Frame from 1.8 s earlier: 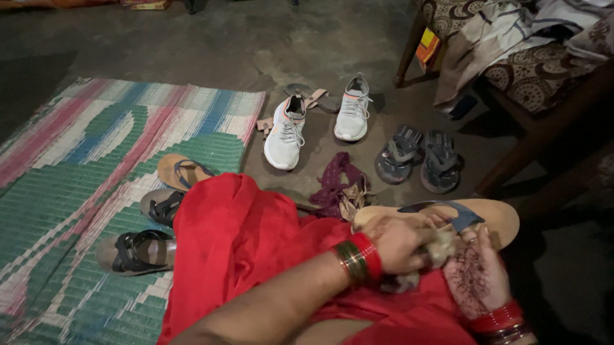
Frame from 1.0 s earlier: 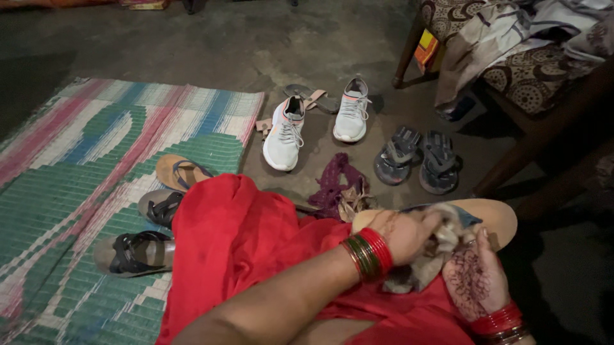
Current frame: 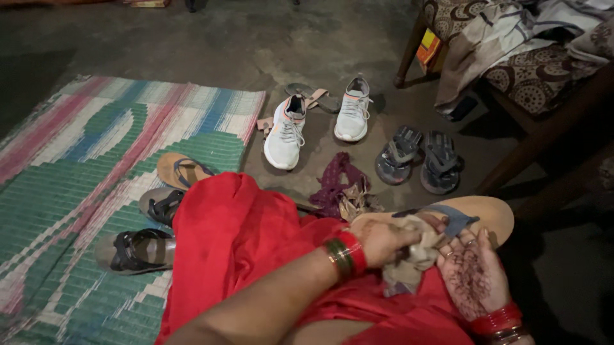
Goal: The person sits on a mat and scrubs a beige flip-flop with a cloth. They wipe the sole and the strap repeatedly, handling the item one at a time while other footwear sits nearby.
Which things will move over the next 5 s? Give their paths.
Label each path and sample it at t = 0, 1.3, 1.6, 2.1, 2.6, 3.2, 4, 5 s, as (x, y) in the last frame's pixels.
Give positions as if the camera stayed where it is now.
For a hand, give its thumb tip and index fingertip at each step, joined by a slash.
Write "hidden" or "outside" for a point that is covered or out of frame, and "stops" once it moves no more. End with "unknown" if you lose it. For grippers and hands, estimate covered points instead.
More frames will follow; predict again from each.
beige cleaning cloth: (414, 252) (455, 255) (444, 248) (426, 252) (431, 254) (441, 253) (420, 254) (450, 252)
left hand: (400, 251)/(420, 237) (441, 255)/(447, 229) (425, 254)/(424, 232) (410, 257)/(410, 237) (417, 257)/(417, 243) (430, 256)/(429, 239) (404, 257)/(409, 239) (439, 253)/(445, 230)

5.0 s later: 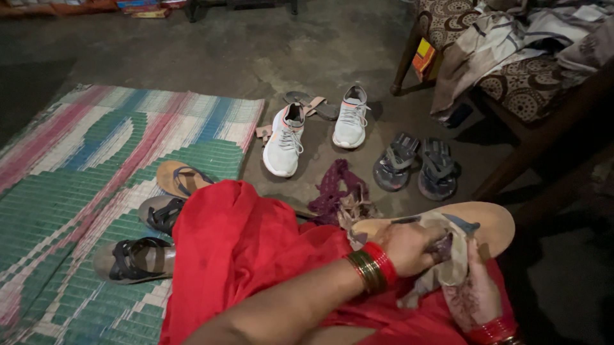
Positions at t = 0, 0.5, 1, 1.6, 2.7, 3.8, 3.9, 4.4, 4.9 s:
beige flip-flop with blue strap: (437, 224) (441, 224) (443, 227) (434, 221) (408, 222) (406, 239) (407, 241) (396, 239) (407, 240)
beige cleaning cloth: (448, 257) (429, 259) (420, 261) (408, 259) (396, 252) (385, 277) (386, 277) (384, 277) (355, 227)
left hand: (438, 258)/(443, 235) (415, 258)/(426, 239) (409, 254)/(410, 236) (403, 247)/(410, 227) (391, 232)/(394, 228) (385, 272)/(374, 255) (392, 267)/(380, 249) (379, 268)/(372, 257) (345, 214)/(345, 188)
right hand: (478, 241)/(453, 232) (475, 237)/(446, 224) (484, 236)/(439, 226) (436, 238)/(429, 223) (401, 194)/(423, 174) (415, 204)/(434, 185) (415, 204)/(433, 186) (408, 201)/(421, 181) (445, 194)/(442, 177)

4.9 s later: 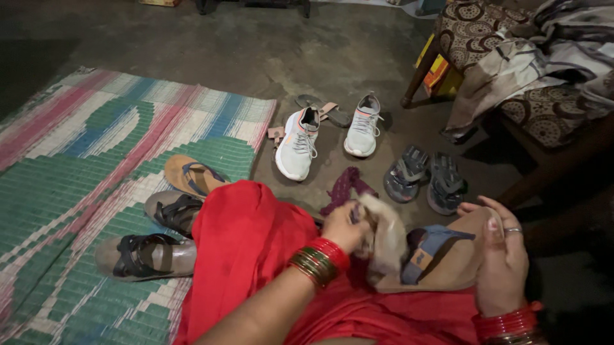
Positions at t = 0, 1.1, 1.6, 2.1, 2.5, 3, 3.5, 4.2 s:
beige flip-flop with blue strap: (445, 256) (432, 262) (404, 258) (394, 267) (424, 258) (384, 272) (414, 264) (412, 263)
beige cleaning cloth: (382, 238) (433, 232) (382, 215) (384, 219) (410, 215) (379, 227) (407, 233) (405, 231)
left hand: (373, 224)/(372, 198) (417, 250)/(427, 220) (373, 218)/(377, 206) (378, 231)/(383, 217) (397, 229)/(408, 215) (387, 231)/(389, 223) (397, 239)/(413, 216) (393, 237)/(408, 223)
right hand: (491, 214)/(482, 196) (446, 238)/(454, 209) (420, 255)/(428, 216) (388, 277)/(399, 235) (441, 243)/(452, 213) (380, 294)/(385, 246) (416, 263)/(428, 225) (420, 257)/(431, 221)

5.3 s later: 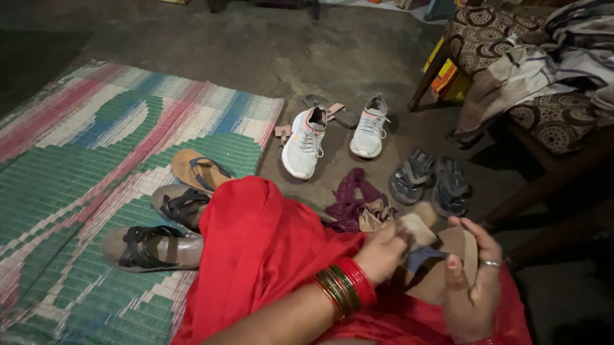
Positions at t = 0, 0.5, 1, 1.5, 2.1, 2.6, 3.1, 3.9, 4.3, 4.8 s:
beige flip-flop with blue strap: (432, 259) (414, 265) (423, 265) (430, 266) (435, 262) (430, 264) (420, 266) (428, 269) (426, 264) (423, 264)
beige cleaning cloth: (413, 231) (387, 234) (403, 238) (410, 239) (417, 245) (396, 251) (382, 248) (395, 262) (387, 263) (386, 265)
left hand: (405, 239)/(418, 227) (388, 237)/(389, 227) (399, 242)/(407, 228) (415, 238)/(407, 235) (411, 238)/(411, 238) (400, 236)/(399, 230) (388, 231)/(376, 223) (414, 246)/(401, 236) (399, 238)/(386, 235) (389, 245)/(388, 241)
right hand: (451, 253)/(465, 222) (421, 271)/(435, 229) (437, 257)/(454, 225) (443, 260)/(458, 225) (450, 255)/(465, 223) (444, 261)/(460, 226) (437, 272)/(448, 232) (432, 271)/(456, 232) (423, 270)/(454, 227) (423, 267)/(454, 225)

